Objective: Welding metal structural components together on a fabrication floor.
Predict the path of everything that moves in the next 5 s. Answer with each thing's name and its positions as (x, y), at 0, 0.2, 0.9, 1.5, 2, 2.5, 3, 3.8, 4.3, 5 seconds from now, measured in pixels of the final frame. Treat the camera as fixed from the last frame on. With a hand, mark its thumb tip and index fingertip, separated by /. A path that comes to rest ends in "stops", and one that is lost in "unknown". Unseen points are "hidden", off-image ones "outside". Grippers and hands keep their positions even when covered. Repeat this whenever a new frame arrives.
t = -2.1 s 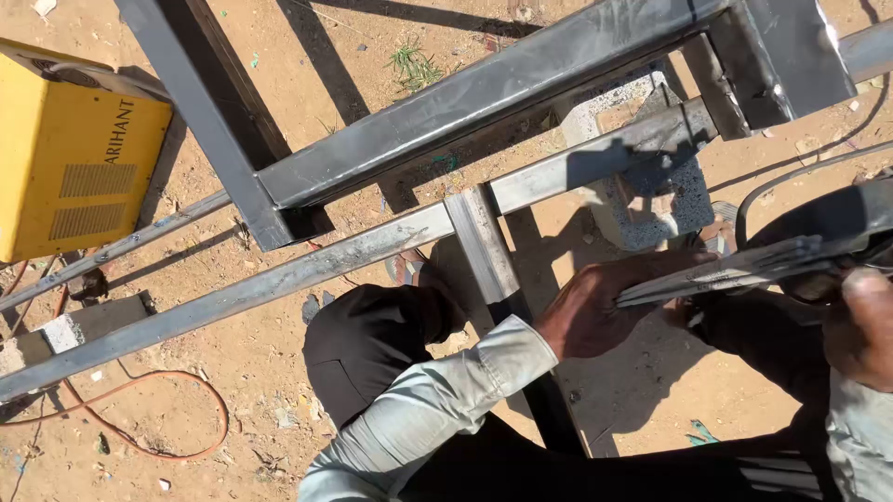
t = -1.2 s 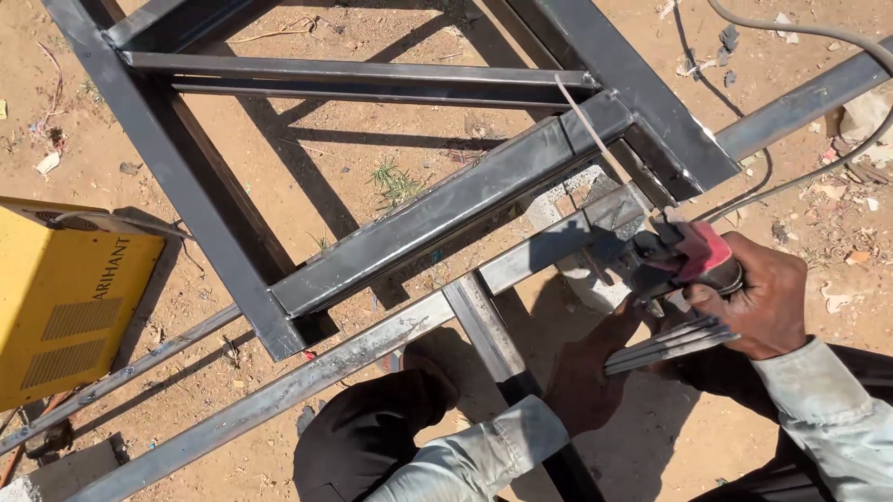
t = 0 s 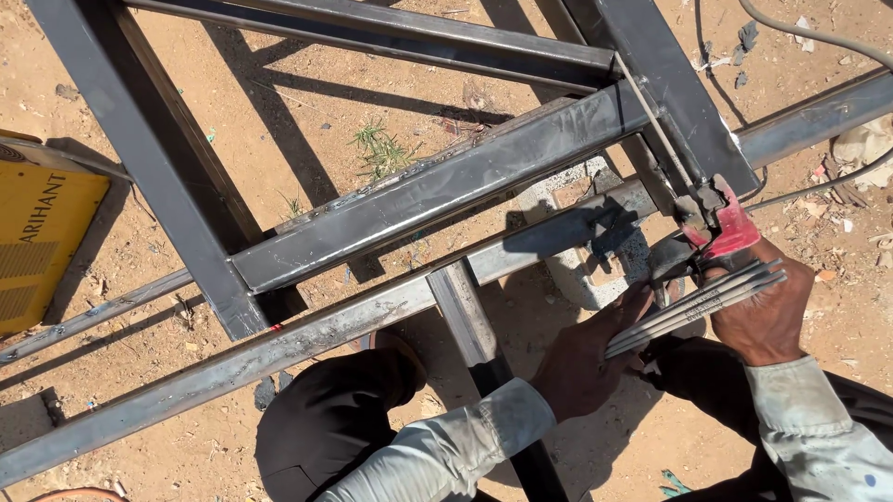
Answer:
red and black electrode holder with clamped rod: (716, 231) (697, 237) (667, 241) (711, 222) (681, 263) (667, 250) (657, 268) (639, 266) (639, 268) (660, 261)
bundle of grey welding rods: (694, 308) (673, 303) (622, 303) (629, 265) (607, 287) (601, 305) (595, 311) (592, 310) (593, 314) (573, 326)
left hand: (641, 346)/(646, 283) (629, 341)/(634, 281) (604, 339)/(612, 311) (645, 321)/(637, 281) (638, 339)/(641, 365) (635, 353)/(631, 310) (634, 361)/(621, 310) stops
right hand: (709, 250)/(707, 225) (693, 248)/(701, 236) (655, 273)/(679, 235) (690, 257)/(708, 220) (674, 287)/(701, 251) (669, 297)/(692, 263) (670, 309)/(693, 263) (667, 313)/(675, 268) (672, 313)/(686, 266) (681, 288)/(700, 269)

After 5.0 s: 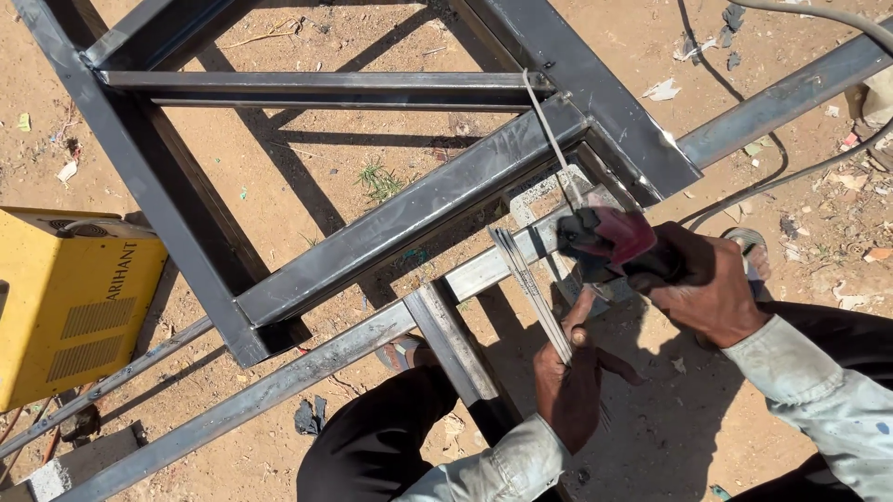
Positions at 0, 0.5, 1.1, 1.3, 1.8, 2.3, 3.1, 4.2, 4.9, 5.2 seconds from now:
red and black electrode holder with clamped rod: (618, 243) (605, 245) (602, 248) (598, 258) (592, 269) (588, 269) (585, 275) (599, 250) stops
bundle of grey welding rods: (537, 304) (548, 289) (548, 292) (547, 296) (538, 304) (536, 300) (532, 304) (547, 287) stops
left hand: (579, 327)/(585, 290) (579, 325)/(580, 286) (581, 328)/(583, 288) (579, 330)/(583, 291) (569, 332)/(584, 309) (574, 325)/(572, 312) (568, 326)/(567, 307) (577, 320)/(584, 289) (578, 321)/(590, 288) (576, 321)/(593, 286)
right hand: (636, 264)/(657, 247) (621, 283)/(642, 244) (624, 287)/(644, 246) (620, 290)/(642, 252) (610, 305)/(623, 252) (607, 301)/(616, 266) (609, 305)/(622, 259) (625, 287)/(632, 247) (637, 286)/(642, 244) (636, 288)/(643, 245)

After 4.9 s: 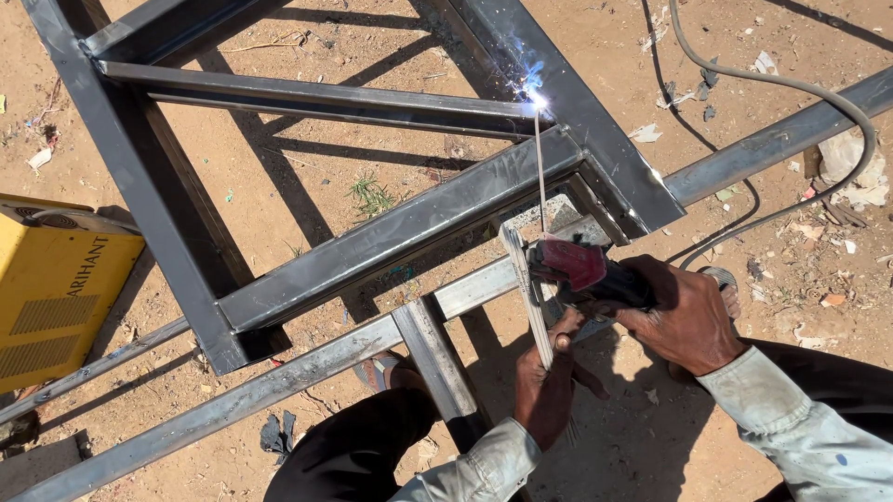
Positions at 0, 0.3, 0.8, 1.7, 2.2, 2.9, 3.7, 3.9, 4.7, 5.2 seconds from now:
right hand: (617, 310)/(623, 270) (616, 312)/(624, 271) (611, 313)/(625, 270) (615, 311)/(625, 269) (608, 311)/(625, 267) (615, 314)/(630, 271) (617, 313)/(625, 267) (612, 313)/(626, 270) (604, 323)/(622, 273) (608, 314)/(628, 274)

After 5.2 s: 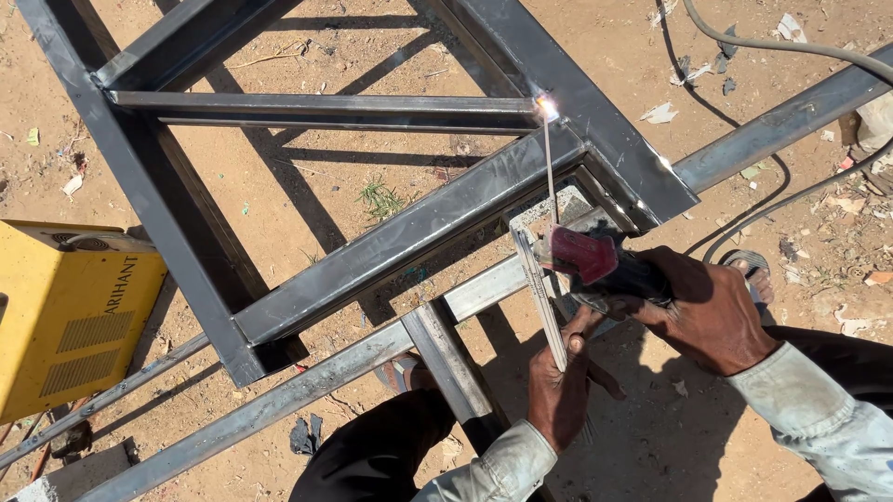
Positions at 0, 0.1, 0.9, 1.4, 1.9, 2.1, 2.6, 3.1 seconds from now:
red and black electrode holder with clamped rod: (597, 262) (597, 263) (592, 267) (586, 261) (585, 262) (582, 260) (584, 260) (756, 202)
bundle of grey welding rods: (543, 307) (543, 307) (536, 310) (537, 312) (536, 311) (533, 312) (530, 312) (559, 291)
left hand: (578, 338)/(583, 305) (578, 338)/(583, 305) (571, 341)/(584, 310) (571, 343)/(580, 310) (572, 343)/(577, 311) (570, 343)/(577, 314) (567, 342)/(576, 314) (596, 325)/(602, 344)
right hand: (624, 304)/(645, 261) (623, 303)/(644, 262) (624, 310)/(642, 256) (618, 311)/(635, 252) (618, 311)/(633, 249) (617, 308)/(635, 252) (615, 305)/(635, 256) (766, 253)/(704, 243)

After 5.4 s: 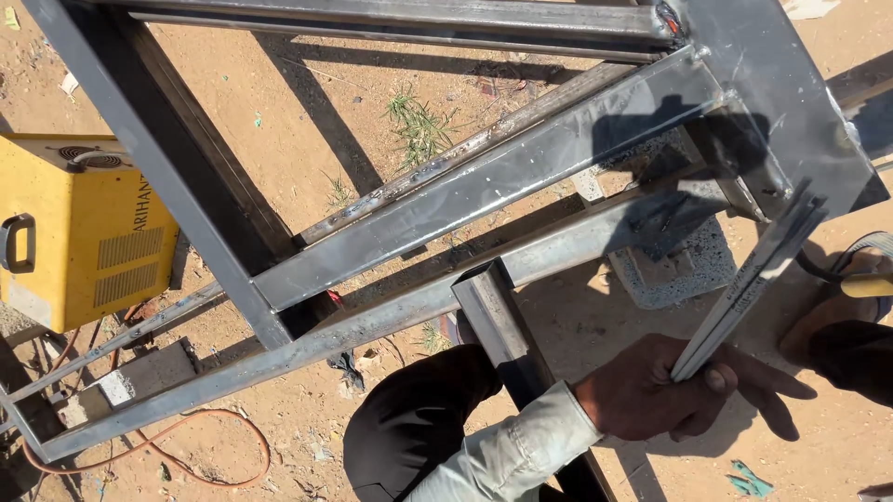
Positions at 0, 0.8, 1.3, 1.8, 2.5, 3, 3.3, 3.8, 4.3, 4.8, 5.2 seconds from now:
bundle of grey welding rods: (744, 289) (447, 384) (520, 364) (489, 305) outside (879, 468) (848, 470) (819, 422) (863, 472) (857, 445) (838, 442)
left hand: (734, 370)/(770, 394) (454, 409)/(470, 417) (540, 368)/(542, 387) (528, 323)/(532, 304) (799, 420)/(888, 351) (764, 404)/(852, 327) (732, 396)/(827, 325) (756, 397)/(829, 322) (737, 391)/(819, 328) (739, 394)/(813, 316) (709, 384)/(786, 311)

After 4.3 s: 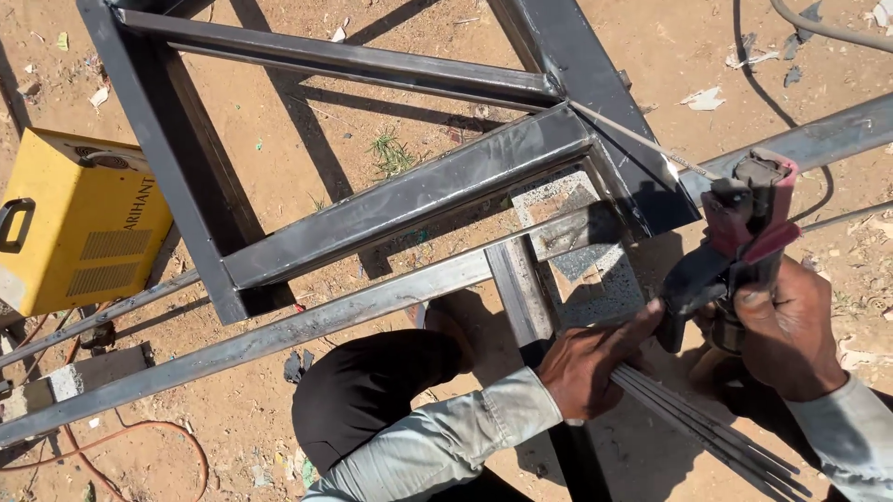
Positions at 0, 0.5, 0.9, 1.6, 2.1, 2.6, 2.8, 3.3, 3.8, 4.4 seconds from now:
red and black electrode holder with clamped rod: (739, 237) (727, 223) stops
bundle of grey welding rods: (695, 425) (687, 400) (686, 408) (680, 410) stops
left hand: (622, 374)/(653, 303) (622, 375)/(644, 290) (606, 373)/(640, 296) (603, 381)/(638, 297) (605, 376)/(635, 297) (604, 376)/(633, 298) (609, 376)/(634, 298) (608, 377)/(633, 299) (613, 374)/(637, 298) (622, 377)/(640, 293)
right hand: (747, 288)/(714, 271) (725, 273)/(710, 275) (727, 275)/(712, 276) (727, 276)/(710, 267) (723, 273)/(710, 269) (726, 278)/(711, 270) (727, 276)/(711, 272) (724, 278)/(710, 271) (728, 273)/(710, 268) (729, 271)/(713, 269)

